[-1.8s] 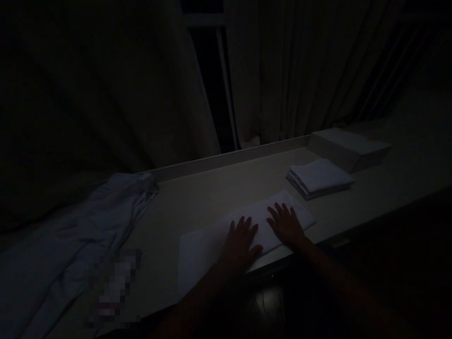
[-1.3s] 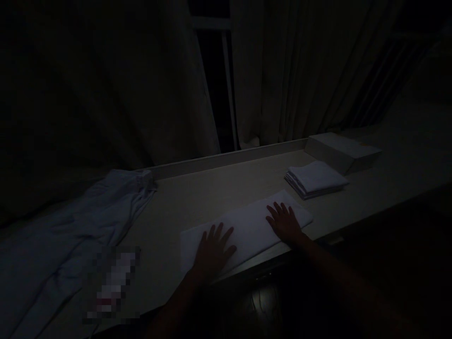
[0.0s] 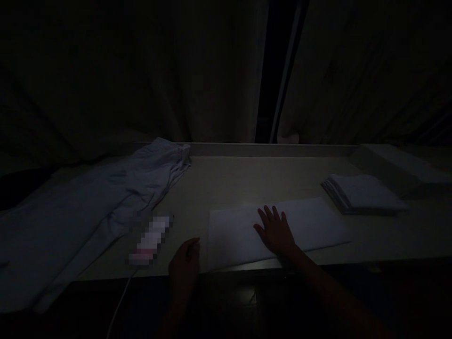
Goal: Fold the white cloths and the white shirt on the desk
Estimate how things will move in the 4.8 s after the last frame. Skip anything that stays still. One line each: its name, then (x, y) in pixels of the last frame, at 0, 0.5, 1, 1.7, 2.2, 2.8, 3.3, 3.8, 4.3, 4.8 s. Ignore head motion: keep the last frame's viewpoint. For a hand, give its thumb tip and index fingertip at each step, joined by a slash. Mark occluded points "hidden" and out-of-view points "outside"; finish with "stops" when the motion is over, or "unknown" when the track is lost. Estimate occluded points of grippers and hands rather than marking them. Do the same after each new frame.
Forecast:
left hand: (200, 244)/(200, 238) (218, 252)/(212, 246) (225, 246)/(217, 239) (219, 239)/(219, 239) (221, 243)/(218, 239) (221, 244)/(217, 248) (220, 243)/(219, 235) (216, 240)/(218, 235) (222, 243)/(222, 237) (215, 241)/(209, 246)

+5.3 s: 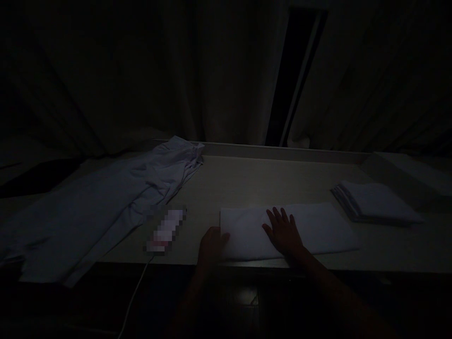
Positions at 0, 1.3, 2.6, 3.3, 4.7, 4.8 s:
left hand: (228, 233)/(224, 235) (250, 242)/(243, 223) (241, 223)/(224, 210) (250, 229)/(243, 212) (220, 249)/(211, 241) (224, 246)/(215, 241)
right hand: (265, 226)/(269, 212) (248, 229)/(248, 215) (252, 215)/(253, 203) unknown

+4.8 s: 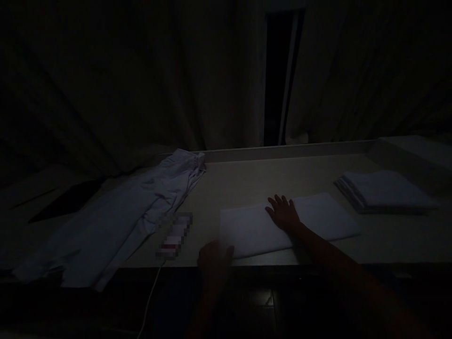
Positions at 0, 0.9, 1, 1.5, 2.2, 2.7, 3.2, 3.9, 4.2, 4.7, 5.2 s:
left hand: (227, 247)/(219, 242) (228, 240)/(220, 236) (227, 241)/(221, 238) (233, 244)/(227, 247) (239, 243)/(237, 239) (234, 231)/(233, 240) (228, 231)/(224, 235) (231, 233)/(226, 240) (227, 231)/(227, 232) (226, 230)/(227, 229) (226, 231)/(223, 232)

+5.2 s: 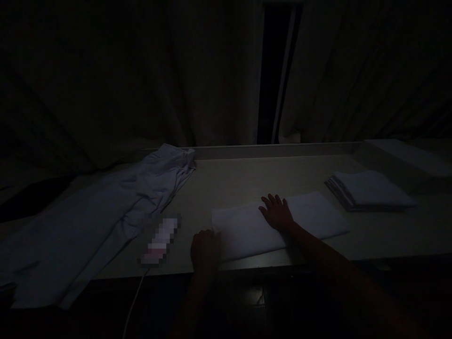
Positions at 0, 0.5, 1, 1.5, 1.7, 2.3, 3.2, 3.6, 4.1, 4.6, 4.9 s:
left hand: (218, 234)/(215, 235) (258, 228)/(245, 213) (245, 227)/(229, 213) (236, 226)/(227, 211) unknown

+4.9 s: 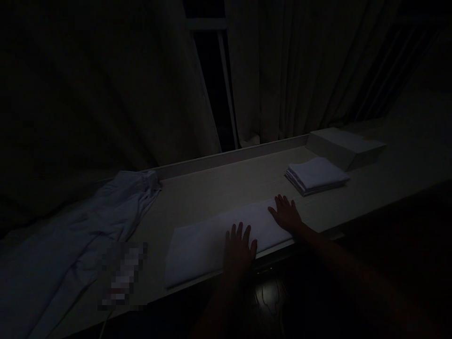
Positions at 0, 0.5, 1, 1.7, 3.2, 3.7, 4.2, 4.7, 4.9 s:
left hand: (255, 241)/(251, 226) (254, 245)/(252, 226) (247, 243)/(242, 227) (188, 264)/(171, 255) (172, 256)/(171, 259) unknown
right hand: (271, 209)/(277, 198) (237, 238)/(235, 225) (274, 219)/(273, 207) stops

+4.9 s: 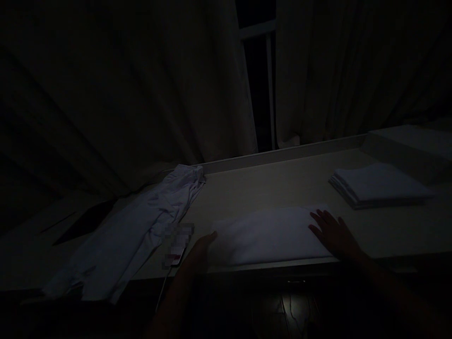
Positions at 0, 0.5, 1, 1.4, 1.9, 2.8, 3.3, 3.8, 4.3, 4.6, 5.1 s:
left hand: (221, 233)/(223, 239) (222, 234)/(221, 233) (216, 223)/(215, 229) (217, 223)/(216, 225) (212, 250)/(208, 246) (221, 236)/(222, 240) (225, 240)/(223, 247) (220, 231)/(223, 242) (218, 230)/(216, 233) (221, 227)/(219, 221) (246, 237)/(238, 222)

